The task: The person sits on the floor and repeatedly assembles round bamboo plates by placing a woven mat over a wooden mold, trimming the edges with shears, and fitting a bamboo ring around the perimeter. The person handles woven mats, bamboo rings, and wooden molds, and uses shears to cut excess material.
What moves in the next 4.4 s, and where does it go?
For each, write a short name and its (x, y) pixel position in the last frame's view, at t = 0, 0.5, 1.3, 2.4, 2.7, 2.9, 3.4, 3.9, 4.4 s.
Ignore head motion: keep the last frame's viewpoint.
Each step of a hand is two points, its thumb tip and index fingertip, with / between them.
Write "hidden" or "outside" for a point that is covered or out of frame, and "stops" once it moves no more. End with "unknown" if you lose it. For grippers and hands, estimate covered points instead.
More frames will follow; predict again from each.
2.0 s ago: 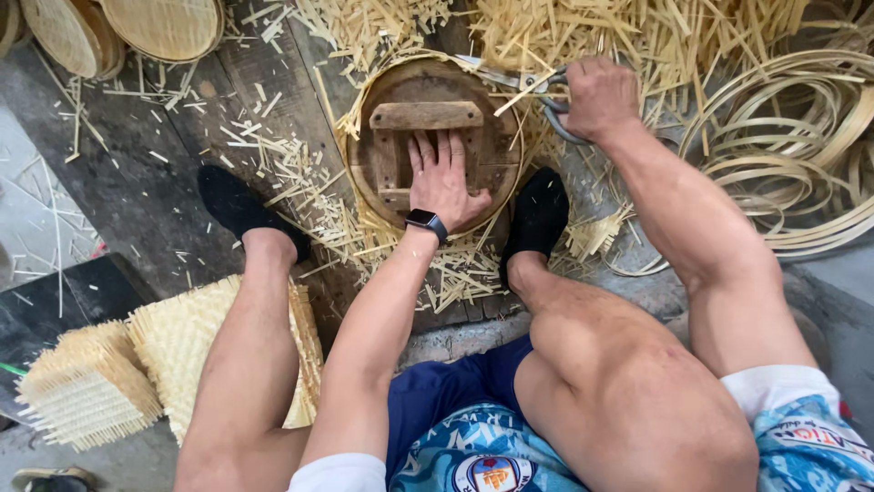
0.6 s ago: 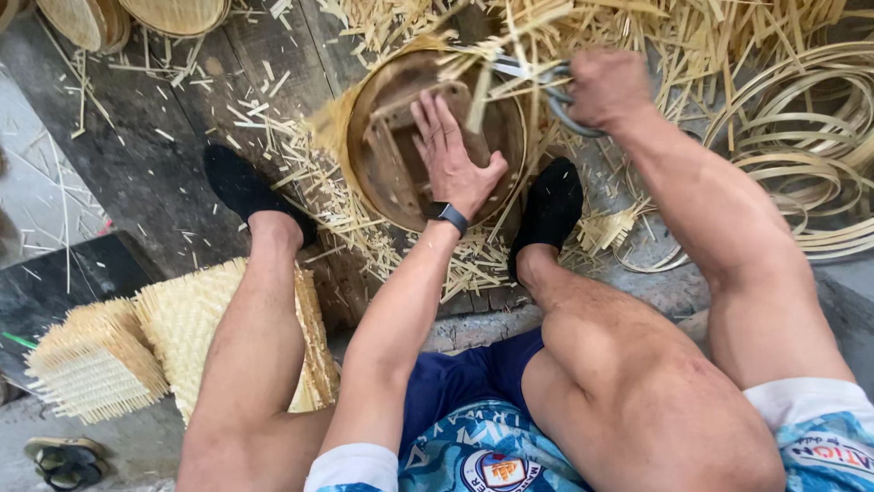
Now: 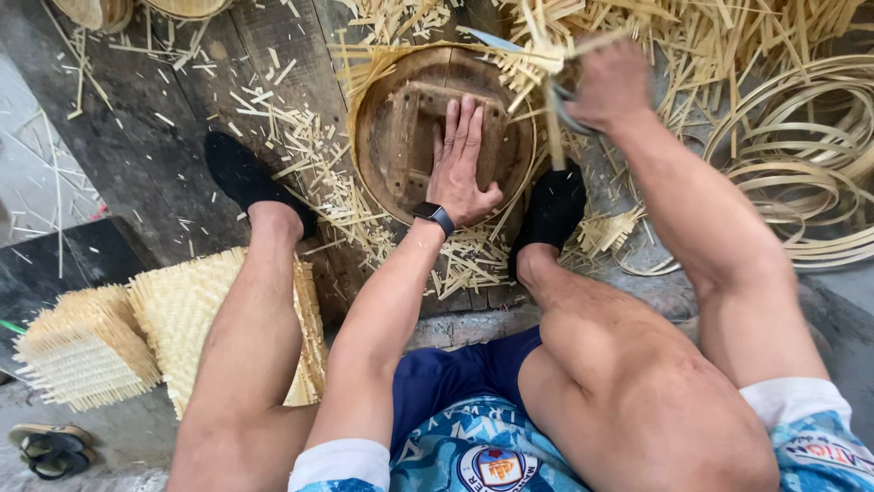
large metal shears: (546, 71) (527, 71) (566, 89) (533, 69) (614, 53) (640, 53) (659, 47) stops
round wooden mold: (444, 134) (444, 133) (442, 128) (446, 135) (450, 139) (457, 139) stops
round woven bamboo plate with rim: (441, 133) (444, 130) (442, 127) (447, 135) (452, 138) (454, 136) (462, 135) (465, 132) (460, 140)
left hand: (495, 186)/(477, 106) (471, 199)/(494, 127) (501, 187)/(467, 123) (466, 226)/(480, 153) (478, 208)/(482, 155) (474, 107)/(458, 126) (490, 52)/(478, 44) (420, 14)/(410, 43) (373, 114)/(368, 114)
right hand: (557, 78)/(589, 67) (550, 68)/(577, 41) (581, 88)/(602, 75) (551, 76)/(569, 56) (618, 58)/(640, 36) (644, 93)/(669, 63) (536, 121)/(543, 121) (542, 129)/(551, 130) (539, 136)/(550, 137)

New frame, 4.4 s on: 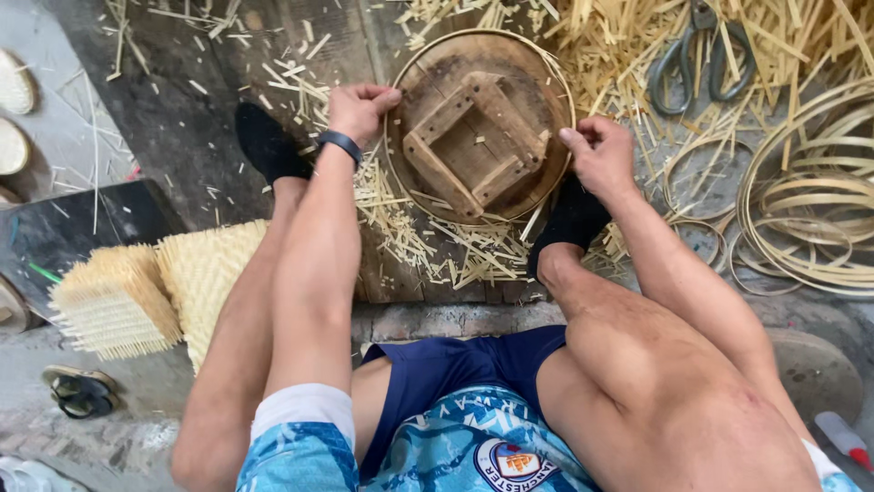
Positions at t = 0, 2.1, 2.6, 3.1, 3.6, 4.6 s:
round wooden mold: (478, 130) (553, 178) (476, 115) (482, 98) (446, 104) (446, 104)
round woven bamboo plate with rim: (479, 127) outside outside stops
stack of large woven mats: (212, 284) (212, 284) (212, 284) (212, 284) (243, 358) (217, 357)
left hand: (393, 91)/(388, 90) outside (293, 291)/(251, 286) (345, 317)/(265, 300) (351, 334)/(284, 325) (291, 373)/(290, 368)
right hand: (561, 131)/(573, 132) (604, 206)/(604, 154) (576, 127)/(535, 112) (543, 188)/(524, 179) (539, 191)/(531, 192) (300, 307)/(314, 293)

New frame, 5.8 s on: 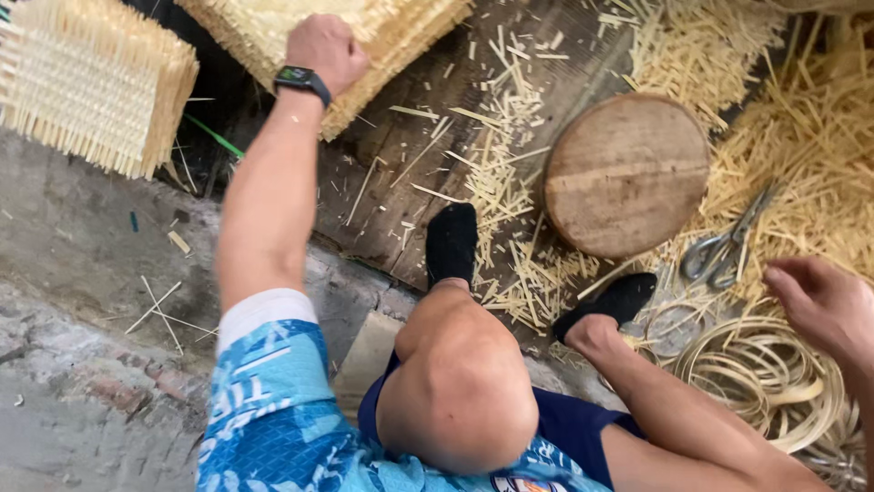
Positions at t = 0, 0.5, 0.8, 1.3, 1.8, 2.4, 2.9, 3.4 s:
square woven bamboo mat: hidden hidden (636, 187) (624, 193) (629, 195) (629, 194) (630, 179) (614, 206)
left hand: (352, 43)/(339, 53) (502, 18)/(486, 43) (564, 247)/(564, 243) (541, 151)/(530, 147) (549, 156)/(545, 158) (562, 154)/(546, 144) (549, 147)/(534, 128) (556, 120)/(540, 73)
right hand: (768, 272)/(775, 268) (655, 246)/(641, 248) (693, 247)/(671, 240) (681, 244)/(687, 241) (594, 228)/(625, 191) (603, 227)/(629, 190) (711, 368)/(738, 379) (723, 436)/(718, 435)

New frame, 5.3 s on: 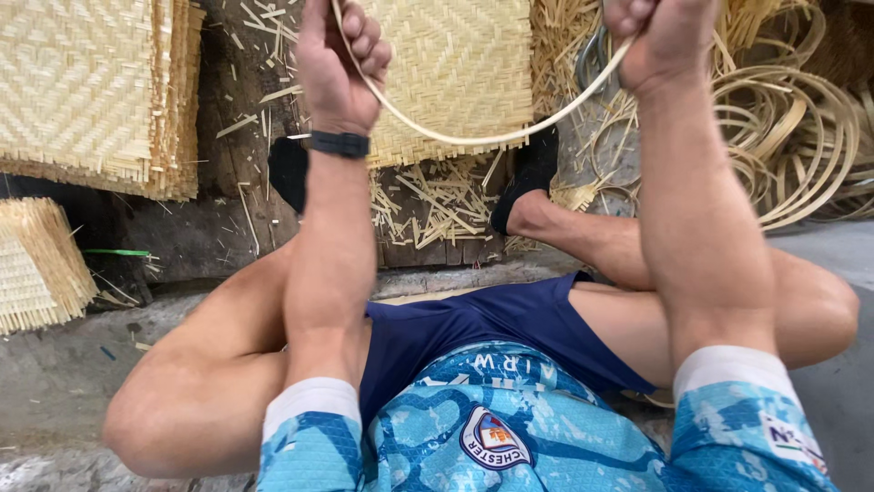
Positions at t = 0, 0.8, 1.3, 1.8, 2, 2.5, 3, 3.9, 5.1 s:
square woven bamboo mat: (444, 68) (444, 68) (444, 68) (444, 68) (444, 68) (444, 68) (465, 32) (458, 53) (451, 52)
thin bamboo ring: (485, 34) (418, 69) (418, 82) (425, 76) (433, 64) (439, 51) (462, 44) (458, 53) (451, 52)
left hand: outside/(338, 11) (305, 41)/(306, 56) (321, 59)/(307, 58) (336, 73)/(325, 69) (346, 76)/(336, 72) (364, 44)/(345, 17) outside outside outside/(363, 24)
right hand: outside (515, 35)/(520, 36) unknown

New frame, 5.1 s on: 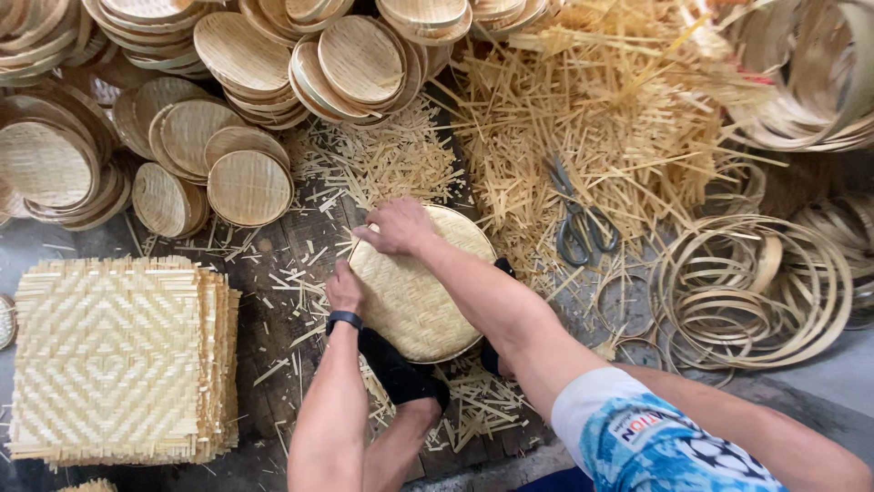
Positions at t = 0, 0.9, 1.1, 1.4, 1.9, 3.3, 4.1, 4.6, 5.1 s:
large metal shears: (578, 216) (578, 216) (578, 216) (578, 216) (578, 216) (547, 302) (541, 287) (514, 264) (509, 260)
square woven bamboo mat: (423, 284) (437, 312) (438, 300) (461, 286) (454, 297) (446, 280) (456, 284) stops
thin bamboo ring: (423, 284) (427, 302) (426, 299) (441, 290) (447, 304) (438, 292) (449, 291) stops
left hand: (340, 259)/(350, 278) (344, 311)/(360, 315) (340, 314)/(354, 309) (335, 298)/(362, 295) (392, 321)/(375, 324) (491, 298)/(441, 257) (491, 325)/(473, 263) (487, 325)/(471, 263) (473, 337)/(479, 276)
right hand: (356, 236)/(375, 225) (501, 277)/(503, 276) (500, 254)/(493, 272) (529, 228)/(508, 238) (501, 281)/(513, 277) (563, 322)/(567, 315) (551, 297)/(566, 286) (521, 266)/(547, 247) (520, 260)/(540, 253)

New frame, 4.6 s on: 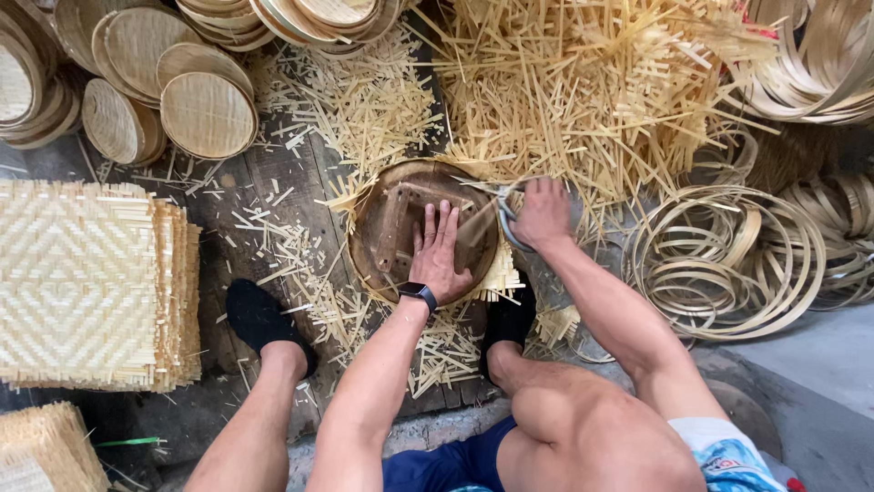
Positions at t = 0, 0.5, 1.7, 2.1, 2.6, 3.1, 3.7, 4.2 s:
large metal shears: (508, 202) (505, 197) (509, 193) (520, 201) (495, 187) (496, 197) (479, 196) (479, 196)
square woven bamboo mat: (423, 232) (423, 234) (424, 235) (427, 235) (428, 238) (422, 240) (411, 245) (412, 245)
left hand: (464, 271)/(453, 205) (447, 282)/(460, 220) (475, 264)/(447, 217) (466, 278)/(454, 226) (455, 293)/(457, 236) (433, 306)/(451, 252) (469, 252)/(421, 207) (457, 272)/(434, 214)
right hand: (511, 209)/(543, 191) (511, 202)/(535, 196) (518, 203)/(540, 195) (521, 203)/(547, 201) (528, 197)/(537, 190) (508, 202)/(530, 182) (505, 201)/(513, 182) (494, 197)/(510, 182)

